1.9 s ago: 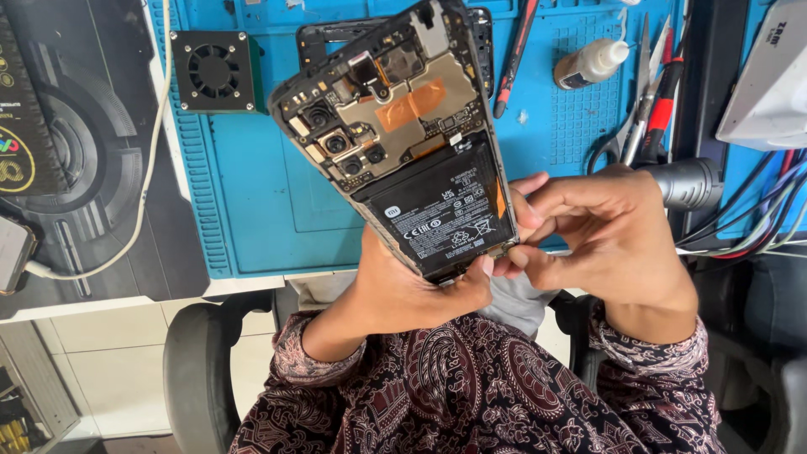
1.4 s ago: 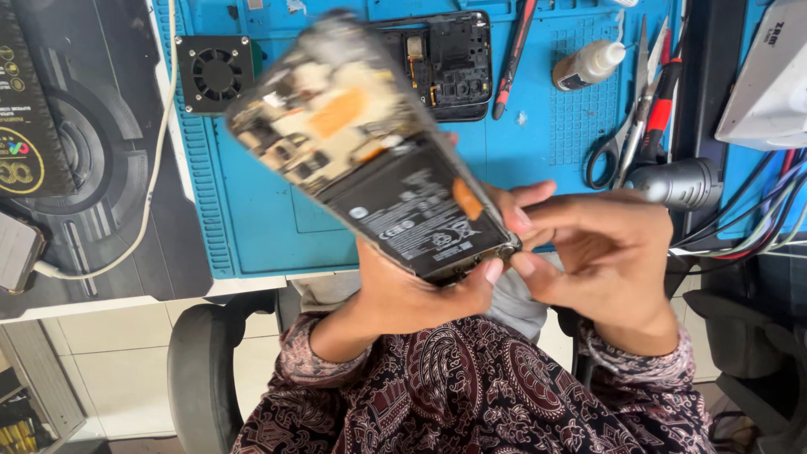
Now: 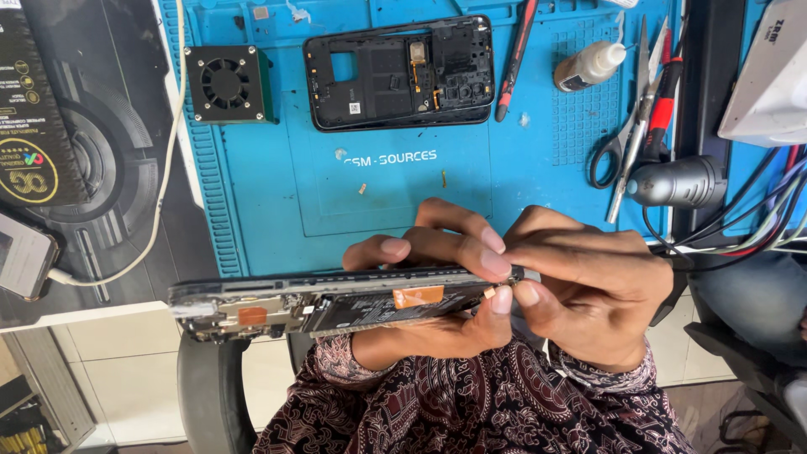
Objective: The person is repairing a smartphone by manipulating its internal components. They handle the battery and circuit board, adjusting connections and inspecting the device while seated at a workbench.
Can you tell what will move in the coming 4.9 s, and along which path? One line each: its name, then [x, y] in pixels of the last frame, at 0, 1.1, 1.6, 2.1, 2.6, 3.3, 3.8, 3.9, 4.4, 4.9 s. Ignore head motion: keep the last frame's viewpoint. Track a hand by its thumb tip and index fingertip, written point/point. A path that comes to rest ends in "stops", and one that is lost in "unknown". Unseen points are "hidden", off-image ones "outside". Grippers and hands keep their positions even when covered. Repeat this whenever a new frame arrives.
opened smartphone with exposed battery and circuit board: [347, 303] [358, 254] [359, 278] [355, 271] [360, 284] [352, 271] [343, 248] [348, 236] [362, 215] [359, 201]
left hand: [508, 290]/[417, 245] [491, 272]/[418, 197] [495, 264]/[420, 204] [497, 269]/[390, 209] [483, 291]/[401, 203] [459, 297]/[375, 192] [475, 265]/[380, 184] [478, 254]/[382, 180] [484, 246]/[398, 156] [485, 242]/[407, 152]
right hand: [512, 278]/[510, 240] [516, 245]/[503, 200] [506, 236]/[494, 197] [517, 240]/[503, 203] [504, 238]/[496, 207] [495, 260]/[486, 201] [490, 254]/[488, 197] [491, 241]/[487, 198] [497, 228]/[498, 210] [506, 233]/[495, 199]

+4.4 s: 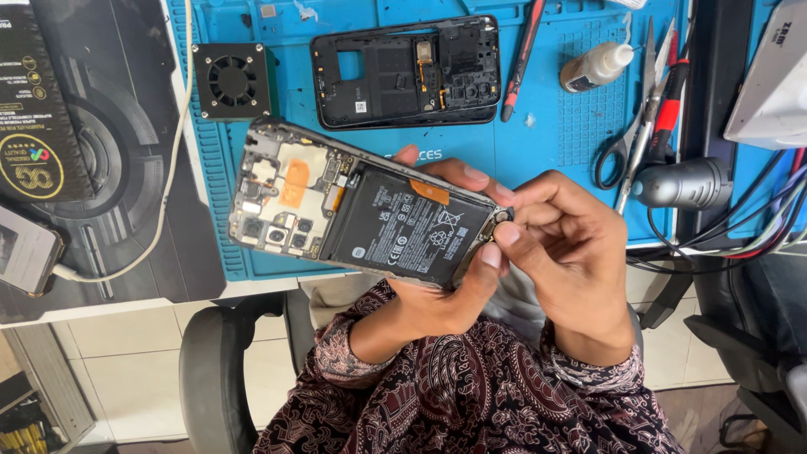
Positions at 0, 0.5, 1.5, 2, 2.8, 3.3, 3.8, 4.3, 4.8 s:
opened smartphone with exposed battery and circuit board: [368, 212] [366, 197] [370, 221] [374, 235] [386, 215] [394, 211] [386, 208] [387, 180] [381, 196]
left hand: [491, 243]/[405, 152] [492, 239]/[415, 148] [495, 252]/[423, 161] [498, 258]/[423, 165] [536, 272]/[511, 198] [530, 265]/[526, 213] [509, 255]/[401, 143] [497, 221]/[411, 128] [495, 229]/[406, 141]
right hand: [503, 226]/[504, 207] [512, 231]/[502, 196] [509, 222]/[506, 198] [512, 222]/[507, 202] [507, 199]/[492, 185] [512, 200]/[505, 190] [514, 200]/[505, 184] [515, 207]/[514, 188] [508, 225]/[516, 194]

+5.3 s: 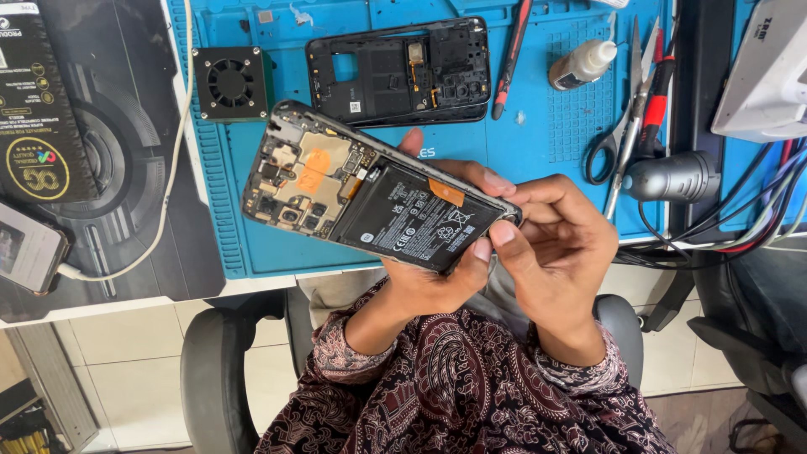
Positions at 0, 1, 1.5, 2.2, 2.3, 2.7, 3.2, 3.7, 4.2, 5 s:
opened smartphone with exposed battery and circuit board: [378, 193] [387, 226] [386, 209] [369, 201] [370, 201] [378, 180] [425, 108] [509, 120] [717, 93] [721, 87]
left hand: [487, 236]/[410, 139] [506, 251]/[431, 153] [502, 244]/[433, 147] [487, 242]/[398, 144] [488, 241]/[399, 144] [492, 242]/[408, 126] [428, 180]/[444, 116] [490, 192]/[492, 139] [671, 105]/[684, 98] [682, 94]/[695, 90]
right hand: [503, 224]/[512, 198] [497, 228]/[505, 197] [517, 207]/[513, 203] [503, 227]/[500, 195] [504, 225]/[501, 193] [501, 211]/[502, 194] [520, 182]/[512, 174] outside [803, 107]/[796, 111] [781, 165]/[769, 173]

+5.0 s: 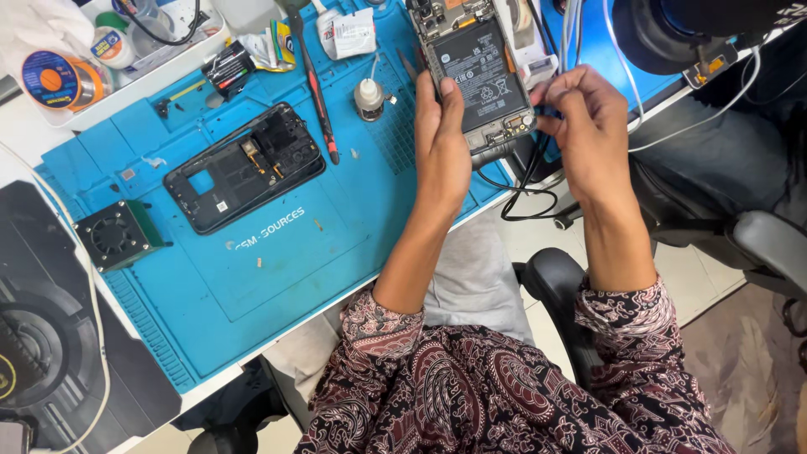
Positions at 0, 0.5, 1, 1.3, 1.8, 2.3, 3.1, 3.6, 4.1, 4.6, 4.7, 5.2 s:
opened smartphone with exposed battery and circuit board: [473, 61] [473, 69] [449, 78] [435, 97] [442, 114] [439, 117] [438, 115] [442, 114] [443, 116] [446, 119] [438, 118] [426, 129]
left hand: [447, 78]/[463, 70] [448, 83]/[464, 79] [413, 104]/[438, 97] [403, 127]/[414, 90] [409, 160]/[417, 115] [416, 161]/[415, 114] [416, 158]/[414, 113] [429, 155]/[419, 114] [428, 152]/[419, 117] [428, 154]/[420, 125] [419, 149]/[413, 122] [426, 158]/[397, 124]
right hand: [558, 88]/[553, 98] [561, 104]/[552, 106] [536, 90]/[536, 110] [535, 107]/[536, 121] [453, 171]/[455, 171] [444, 172]/[445, 167] [447, 167]/[454, 167] [448, 168]/[453, 163] [448, 171]/[454, 165] [445, 175]/[459, 171] [444, 180]/[463, 177] [475, 165]/[488, 124]

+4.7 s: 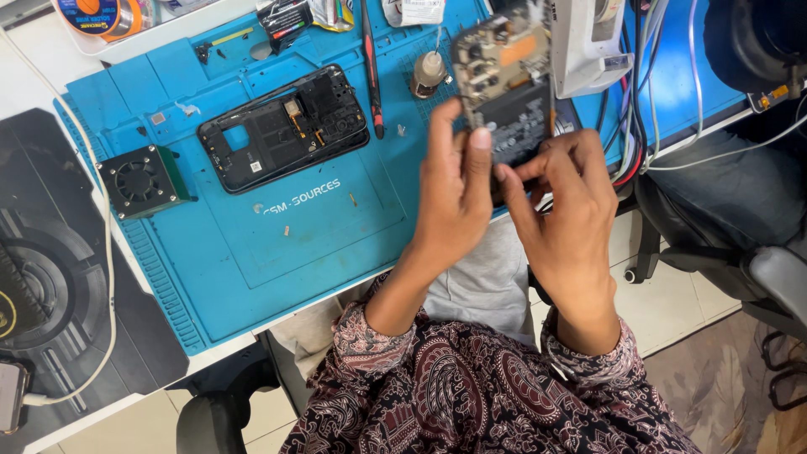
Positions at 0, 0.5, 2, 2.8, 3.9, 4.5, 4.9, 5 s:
opened smartphone with exposed battery and circuit board: [508, 101] [494, 111] [556, 86] [554, 94] [560, 117] [542, 122] stops
small strip of clear tape: hidden hidden hidden hidden hidden [592, 180] [583, 163] [600, 166]
left hand: [483, 132]/[477, 102] [490, 142]/[463, 102] [521, 84]/[542, 62] [518, 89]/[540, 68] [572, 146]/[545, 89] [558, 150]/[524, 95] [559, 146]/[522, 92] [553, 145]/[499, 78]
right hand: [502, 168]/[524, 168] [538, 157]/[560, 115] [616, 43]/[616, 56] [639, 95]/[624, 105] [598, 94]/[604, 109] [599, 183]/[594, 188] [599, 168]/[593, 172] [611, 172]/[598, 180]

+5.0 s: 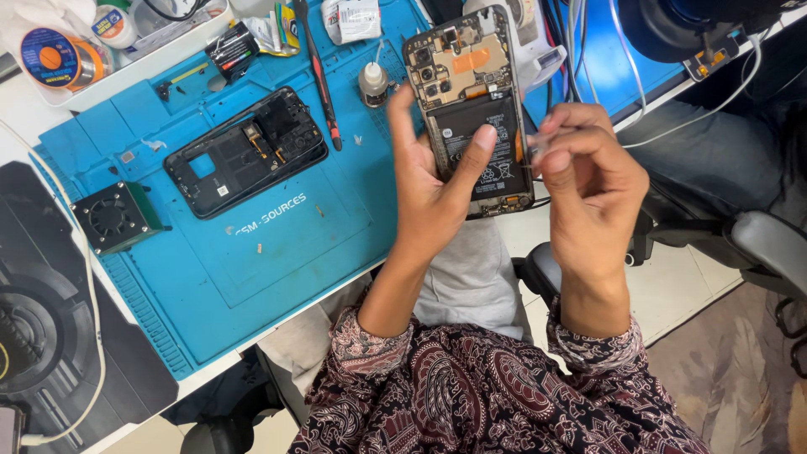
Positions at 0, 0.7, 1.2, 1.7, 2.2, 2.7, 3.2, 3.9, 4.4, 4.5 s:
opened smartphone with exposed battery and circuit board: [472, 113] [471, 116] [469, 122] [470, 128] [465, 131] [462, 131] [462, 133] [461, 135] stops
small strip of clear tape: [536, 146] [513, 169] [511, 167] [513, 165] [522, 165] [520, 170] hidden hidden hidden hidden
left hand: [487, 132]/[430, 76] [505, 154]/[493, 159] [496, 156]/[490, 162] [504, 158]/[497, 158] [503, 159]/[499, 156] [509, 163]/[494, 158] [509, 161]/[495, 162] [510, 163]/[496, 166] [506, 166]/[491, 163] [505, 165]/[490, 162]
right hand: [545, 150]/[538, 160] [515, 171]/[518, 176] [513, 189]/[527, 166] [524, 187]/[531, 185] [528, 186]/[530, 190] [524, 188]/[527, 194] [516, 188]/[526, 196] [518, 182]/[526, 197] stops

